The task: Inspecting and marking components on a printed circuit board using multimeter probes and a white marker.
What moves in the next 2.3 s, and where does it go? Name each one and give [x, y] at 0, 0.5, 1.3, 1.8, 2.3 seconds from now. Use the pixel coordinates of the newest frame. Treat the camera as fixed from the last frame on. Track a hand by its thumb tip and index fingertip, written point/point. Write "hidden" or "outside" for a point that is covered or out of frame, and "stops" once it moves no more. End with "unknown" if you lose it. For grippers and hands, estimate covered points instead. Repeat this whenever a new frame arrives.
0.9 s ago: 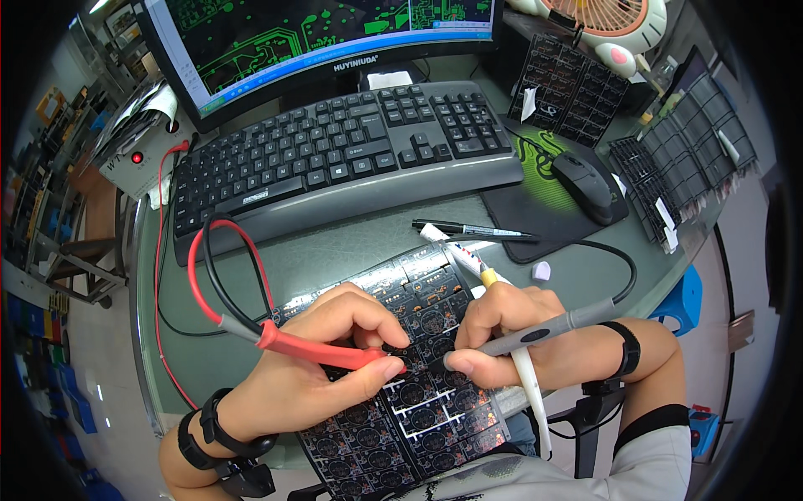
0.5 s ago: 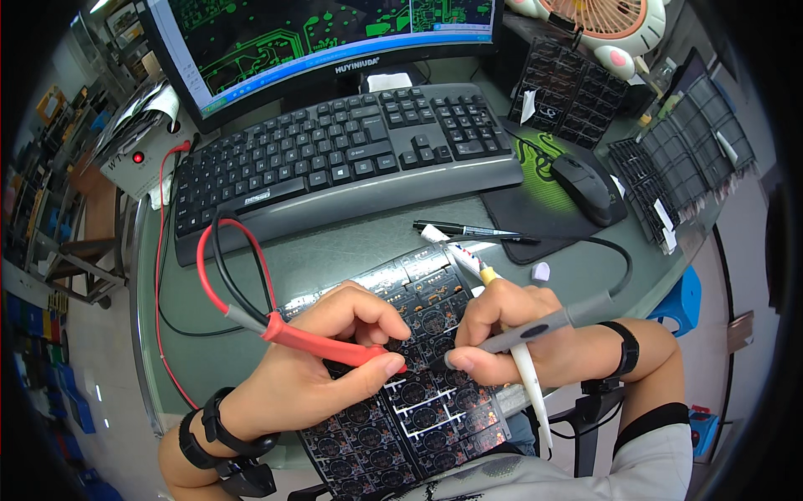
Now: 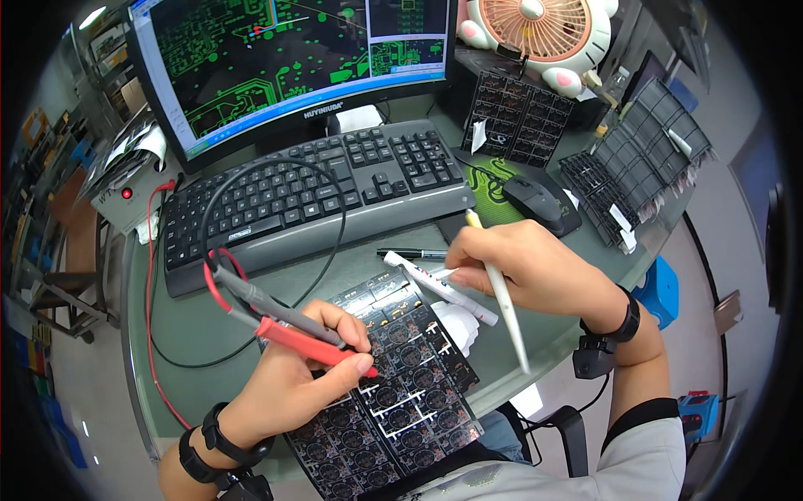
red multimeter probe: [314, 347] [247, 356] [268, 349] [273, 349] [208, 305]
grey multimeter probe: [291, 317] [239, 326] [284, 331] [287, 331] [200, 282]
white paint marker: [440, 288] [463, 245] [452, 320] [454, 317] [436, 462]
white pen-shaped tool with yellow end: [501, 291] [519, 291] [473, 361] [474, 352] [459, 469]
white marker cap: [484, 314] [415, 341] [326, 357] [328, 356] [210, 273]
left hand: [365, 362]/[355, 338] [262, 318]/[332, 373] [314, 355]/[332, 419] [316, 360]/[333, 416] [205, 259]/[235, 318]
right hand: [456, 290]/[458, 263] [442, 300]/[429, 250] [402, 361]/[425, 340] [402, 361]/[429, 337] [430, 462]/[414, 448]

